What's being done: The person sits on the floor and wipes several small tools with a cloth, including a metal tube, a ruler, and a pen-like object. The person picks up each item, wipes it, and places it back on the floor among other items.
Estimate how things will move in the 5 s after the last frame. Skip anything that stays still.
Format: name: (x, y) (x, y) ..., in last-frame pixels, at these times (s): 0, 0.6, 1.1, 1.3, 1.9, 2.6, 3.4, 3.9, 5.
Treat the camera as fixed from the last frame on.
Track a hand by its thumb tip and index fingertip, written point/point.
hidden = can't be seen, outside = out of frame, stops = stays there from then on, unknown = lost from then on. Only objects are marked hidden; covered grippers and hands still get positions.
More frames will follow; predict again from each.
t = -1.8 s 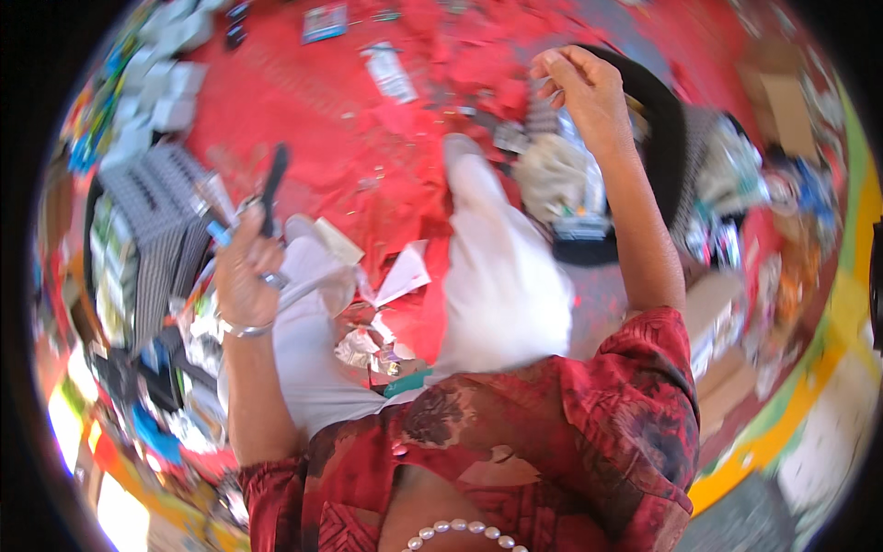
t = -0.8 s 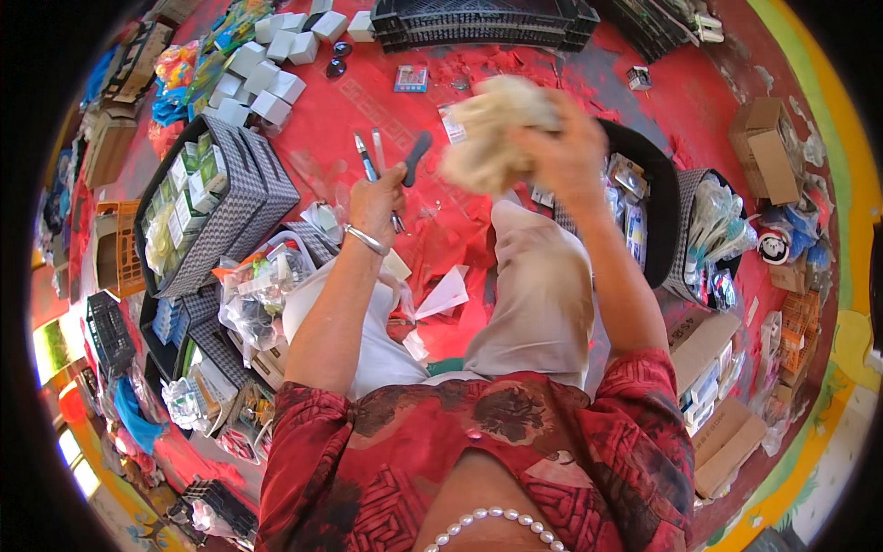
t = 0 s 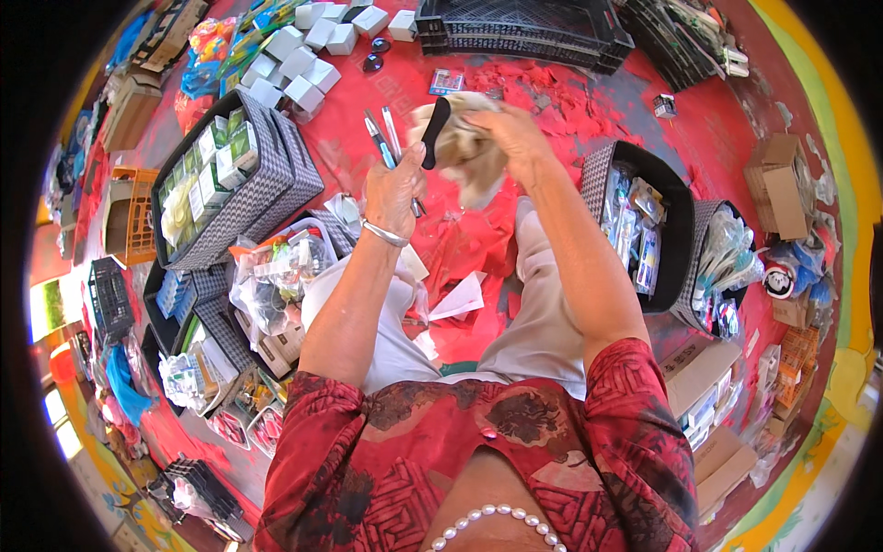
beige cloth: (469, 145) (422, 130) (438, 199) (437, 200) (474, 159) (473, 200) (506, 121) (687, 216) (584, 242)
bunch of pens and a curved black tool: (399, 155) (353, 147) (365, 151) (361, 146) (342, 150) (374, 189) (407, 148) (395, 149) (402, 166)
left hand: (416, 144)/(410, 162) (382, 133)/(386, 126) (401, 145)/(399, 145) (394, 144)/(396, 148) (359, 134)/(361, 154) (360, 133)/(367, 160) (431, 158)/(439, 153) (412, 150)/(418, 131) (421, 168)/(427, 158)
right hand: (467, 113)/(464, 108) (430, 148)/(438, 131) (424, 188)/(428, 171) (418, 182)/(428, 169) (466, 123)/(470, 119) (443, 162)/(448, 174) (512, 133)/(518, 110) (700, 198)/(709, 184) (590, 245)/(592, 248)

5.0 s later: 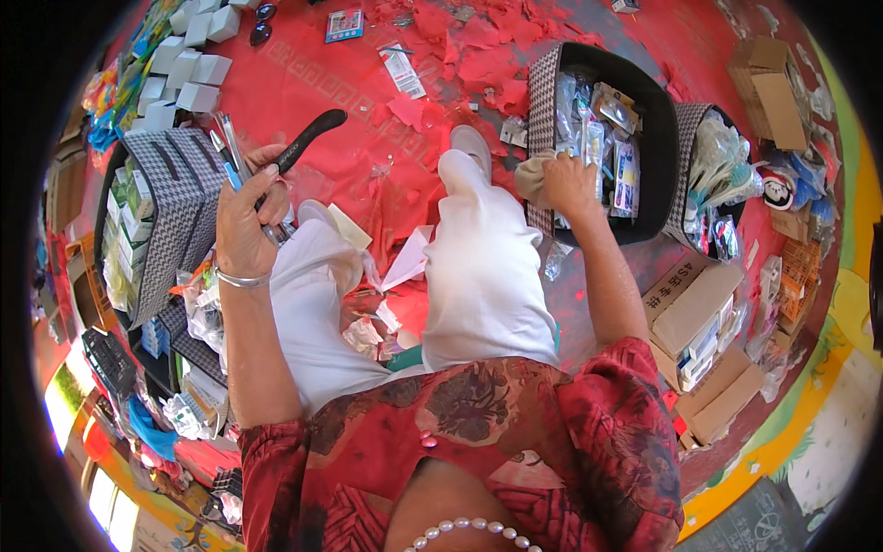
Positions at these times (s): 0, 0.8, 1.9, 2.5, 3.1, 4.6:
beige cloth: (534, 179) (544, 164) (544, 164) (544, 164) hidden hidden
bunch of pens and a curved black tool: (251, 177) (252, 189) (260, 183) (261, 180) (252, 167) (229, 213)
small blue and white eraser: hidden hidden (479, 53) (480, 53) (492, 81) hidden
left hand: (272, 168)/(281, 149) (262, 189)/(269, 176) (270, 186)/(277, 174) (277, 173)/(286, 155) (265, 160)/(273, 138) (195, 170)/(196, 153)
right hand: (547, 176)/(550, 179) (478, 100)/(480, 98) (486, 55)/(479, 41) (468, 64)/(468, 41) (496, 64)/(471, 66) (625, 163)/(614, 157)

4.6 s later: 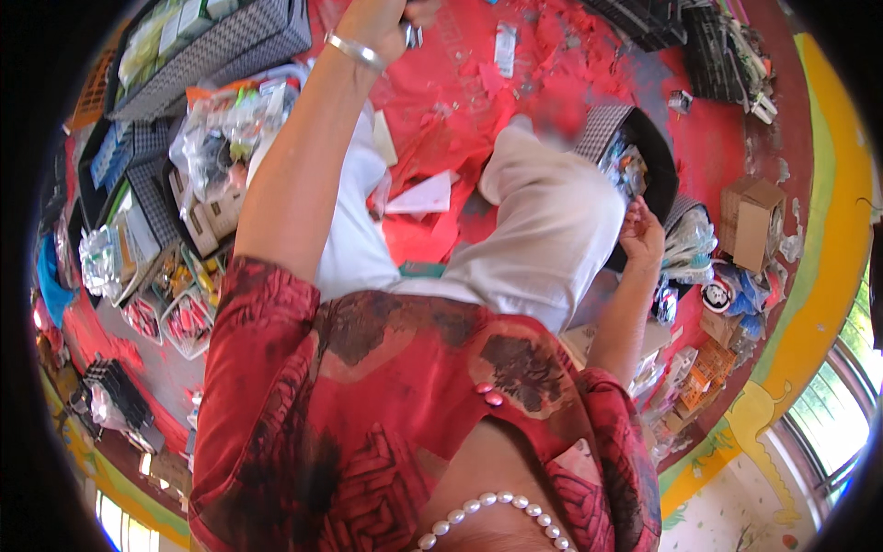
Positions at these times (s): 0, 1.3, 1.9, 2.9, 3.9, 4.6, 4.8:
bunch of pens and a curved black tool: (410, 30) (377, 64) (377, 50) (374, 1) (467, 4) outside outside
black pen with clear cap: hidden (448, 203) (433, 204) (490, 11) (548, 19) outside outside
folded white paper: (424, 196) (494, 221) hidden (424, 189) stops
left hand: outside (396, 4)/outside (399, 7)/outside outside (479, 9)/(483, 17) outside outside/(455, 1)
right hand: (644, 203)/(637, 195) (477, 233)/(483, 229) (437, 229)/(444, 213) (491, 11)/(482, 3) (554, 16)/(553, 14) (578, 50)/(575, 49) (608, 156)/(630, 136)

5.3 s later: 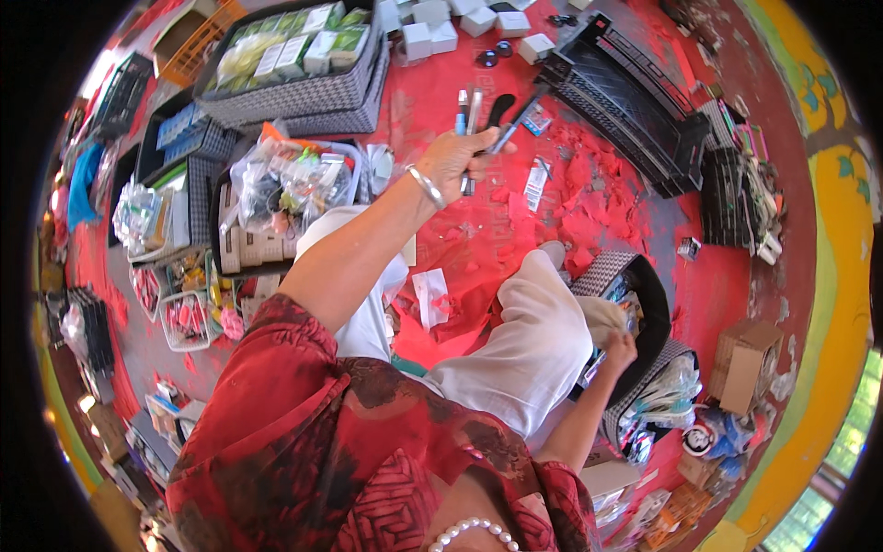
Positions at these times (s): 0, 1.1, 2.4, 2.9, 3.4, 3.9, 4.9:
beige cloth: (602, 319) (590, 172) (545, 193) (494, 199) (537, 162) (543, 222) (527, 158)
bunch of pens and a curved black tool: (472, 124) (503, 145) (457, 127) (457, 117) (497, 134) (477, 130) (480, 132)
black pen with clear cap: (515, 123) (551, 155) (540, 133) (492, 127) (504, 200) (503, 147) (483, 197)
left hand: (495, 128)/(501, 135) (521, 157)/(524, 169) (474, 118)/(479, 129) (480, 111)/(490, 121) (517, 157)/(511, 174) (499, 134)/(512, 138) (500, 147)/(503, 155)
right hand: (612, 329)/(613, 329) (627, 154)/(618, 147) (570, 160)/(570, 161) (505, 172)/(515, 167) (544, 135)/(549, 131) (543, 176)/(531, 187) (520, 152)/(526, 151)

